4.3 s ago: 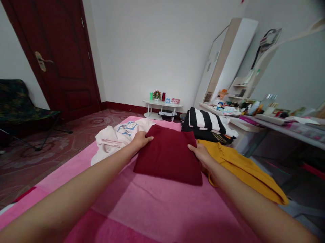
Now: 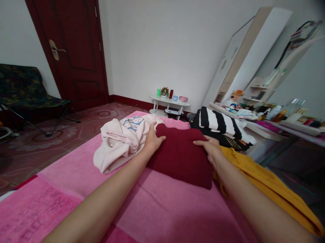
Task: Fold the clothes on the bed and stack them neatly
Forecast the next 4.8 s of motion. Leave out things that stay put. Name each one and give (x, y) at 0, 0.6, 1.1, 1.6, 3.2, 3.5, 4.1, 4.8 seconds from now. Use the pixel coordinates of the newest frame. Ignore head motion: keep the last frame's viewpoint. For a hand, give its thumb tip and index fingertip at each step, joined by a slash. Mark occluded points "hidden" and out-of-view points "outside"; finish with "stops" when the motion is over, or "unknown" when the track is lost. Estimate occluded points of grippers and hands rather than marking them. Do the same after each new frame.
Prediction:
dark red zip sweater: (180, 154) (175, 157) (176, 155) (175, 157) (192, 159) (256, 160) (248, 168) (251, 172)
left hand: (165, 137)/(157, 122) (147, 150)/(153, 155) (179, 162)/(178, 151) (160, 152)/(150, 144) (184, 174)/(192, 172) (185, 174)/(194, 171) (186, 174)/(193, 170) (181, 170)/(187, 165)

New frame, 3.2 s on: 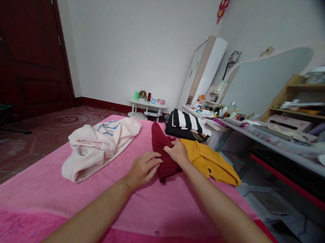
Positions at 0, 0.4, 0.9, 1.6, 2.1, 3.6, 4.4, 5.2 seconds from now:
dark red zip sweater: (164, 152) (205, 146) (203, 153) stops
pale pink hoodie: (101, 144) (101, 144) (101, 144) (101, 144) (101, 144) (124, 157) (131, 160) (130, 160)
left hand: (157, 165)/(163, 162) (159, 165)/(165, 161) (160, 165)/(165, 161) (156, 163)/(161, 158) (153, 164)/(157, 162) (163, 177)/(174, 172) (130, 154)/(132, 150) (133, 152)/(131, 151)
right hand: (167, 146)/(168, 148) (201, 141)/(207, 141) (218, 145)/(219, 146) (194, 147)/(195, 141) (158, 158)/(157, 152) (171, 146)/(163, 147) (111, 208)/(107, 188) (119, 201)/(113, 199)

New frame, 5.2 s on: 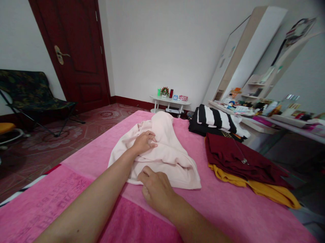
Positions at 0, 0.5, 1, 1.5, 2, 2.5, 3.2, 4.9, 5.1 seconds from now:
pale pink hoodie: (155, 152) (177, 118) (163, 148) (163, 149) (173, 161) (186, 138) (168, 138) (169, 145) (168, 148)
left hand: (157, 145)/(156, 144) (93, 81)/(101, 91) (137, 123)/(133, 124) (161, 169)/(165, 149) (147, 170)/(162, 160) (156, 94)/(163, 84) (150, 157)/(162, 148) (123, 150)/(127, 152) (128, 161)/(139, 152)
right hand: (146, 186)/(141, 184) (266, 130)/(256, 123) (193, 147)/(204, 134) (187, 160)/(196, 144) (216, 166)/(216, 165) unknown

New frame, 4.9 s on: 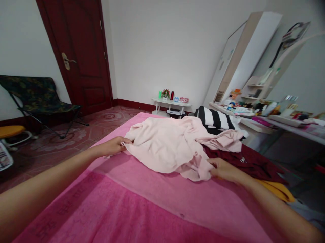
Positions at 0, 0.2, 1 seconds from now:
left hand: (128, 149)/(131, 151) (133, 158)/(143, 150) (141, 157)/(142, 159)
right hand: (211, 172)/(205, 171) (198, 176)/(189, 158) (205, 168)/(201, 171)

